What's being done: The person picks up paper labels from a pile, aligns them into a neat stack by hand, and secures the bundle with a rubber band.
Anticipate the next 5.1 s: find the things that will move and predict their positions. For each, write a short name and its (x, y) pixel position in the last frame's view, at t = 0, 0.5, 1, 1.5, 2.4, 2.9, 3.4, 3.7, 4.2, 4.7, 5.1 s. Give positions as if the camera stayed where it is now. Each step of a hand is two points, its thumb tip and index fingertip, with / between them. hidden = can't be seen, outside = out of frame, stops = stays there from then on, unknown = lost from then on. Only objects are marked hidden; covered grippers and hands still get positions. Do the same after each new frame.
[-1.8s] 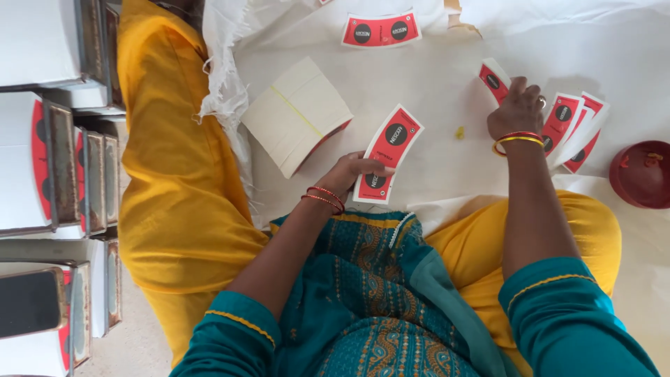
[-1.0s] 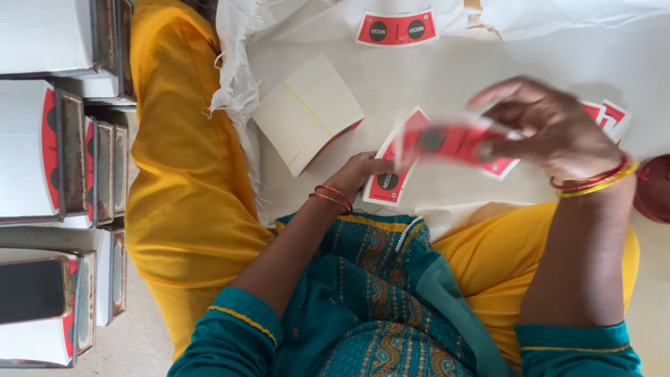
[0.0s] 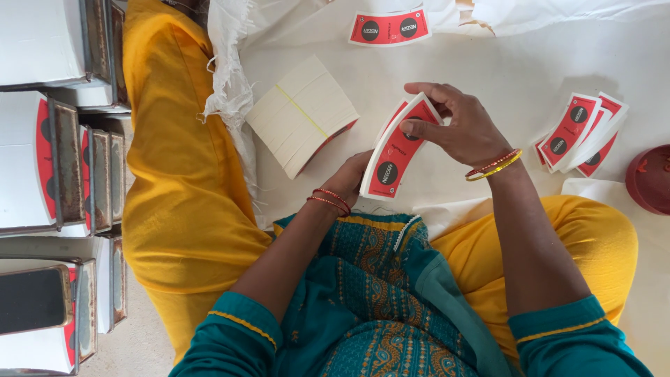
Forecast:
thick stack of red paper labels: (389, 153) (403, 151) (403, 155) (391, 147) (391, 152) (390, 147) (390, 152) (387, 151) (392, 167) (413, 179) (416, 181)
yellow rubber band: (469, 137) (469, 137) (469, 137) (463, 130) hidden hidden (466, 68) (425, 112) (382, 129) (425, 143) (395, 175)
left hand: (381, 150)/(392, 158) (383, 138)/(396, 153) (397, 165)/(397, 165) (384, 155)/(387, 157) (348, 174)/(374, 147) (345, 172)/(370, 143) (361, 171)/(381, 164) (380, 164)/(388, 161) (386, 174)/(382, 153) (386, 213)/(398, 143) (388, 226)/(400, 142)
right hand: (403, 128)/(409, 92) (406, 129)/(408, 96) (446, 106)/(451, 84) (472, 139)/(472, 128) (423, 134)/(411, 129) (445, 106)/(430, 109) (472, 85)/(460, 68) (421, 172)/(415, 119) (406, 185)/(375, 150) (449, 197)/(443, 110) (465, 161)/(450, 124)

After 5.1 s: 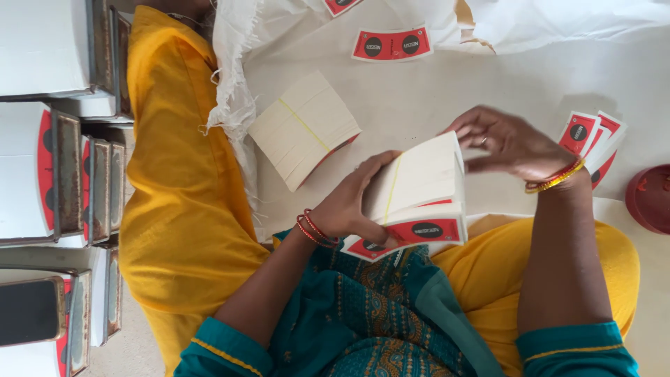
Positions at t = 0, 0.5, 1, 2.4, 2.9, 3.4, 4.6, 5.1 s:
thick stack of red paper labels: (415, 195) (404, 185) (377, 185) hidden outside hidden hidden hidden
banded bundle of paper labels: (305, 128) (305, 128) (305, 128) hidden hidden (547, 179) outside outside
left hand: (386, 238)/(398, 153) (403, 219)/(386, 140) (362, 184)/(356, 116) unknown
right hand: (463, 173)/(448, 137) (395, 157)/(397, 123) (389, 232)/(384, 137) unknown

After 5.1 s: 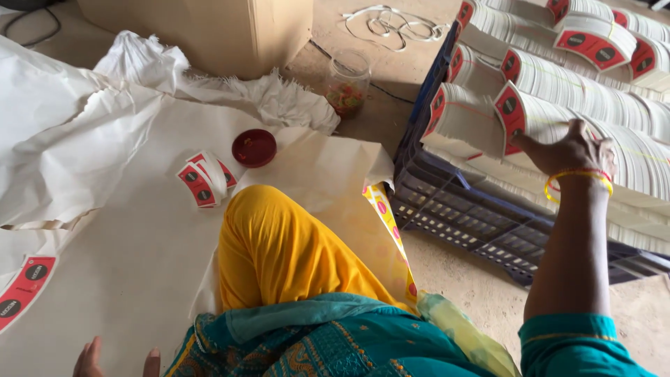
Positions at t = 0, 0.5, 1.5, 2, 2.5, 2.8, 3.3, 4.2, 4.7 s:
small pile of red paper labels: (206, 180) (206, 180) (217, 184) (218, 187) (196, 209) (151, 248) (136, 361) outside (109, 368)
right hand: (512, 142)/(580, 121) (494, 85)/(498, 59) (223, 182)/(248, 173) (225, 187)/(247, 172) (208, 206)/(212, 181) (176, 246)/(153, 242) (183, 230)/(186, 201) (142, 358)/(103, 354) (162, 326)/(142, 327)

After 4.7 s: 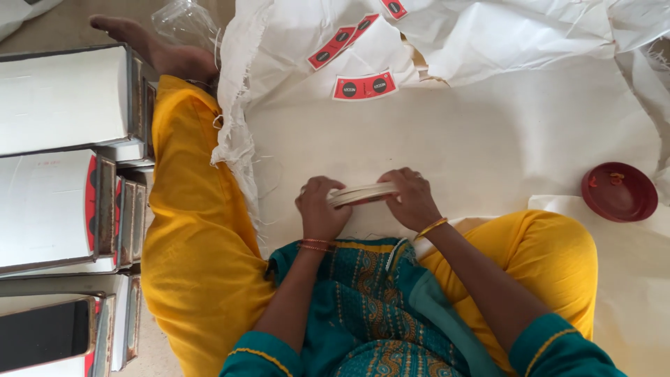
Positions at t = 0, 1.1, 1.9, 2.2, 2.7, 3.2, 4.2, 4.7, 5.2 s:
small pile of red paper labels: (362, 195) (361, 200) (379, 199) (365, 188) (359, 189) (370, 187) (363, 181) (362, 183) (373, 191)
orange rubber band: hidden hidden hidden hidden hidden (393, 178) (391, 180) (394, 177) (409, 175)
left hand: (345, 204)/(343, 191) (354, 207)/(353, 193) (371, 215)/(369, 195) (372, 209)/(361, 197) (367, 207)/(356, 196) (370, 189)/(383, 185) (362, 182)/(376, 174) (363, 183)/(375, 176) (376, 194)/(382, 192)
right hand: (390, 199)/(382, 184) (378, 205)/(364, 190) (400, 196)/(382, 184) (597, 143)/(602, 133) (593, 183)/(596, 179) (404, 179)/(402, 179) (410, 179)/(406, 175) (411, 175)/(409, 177) (425, 165)/(432, 160)

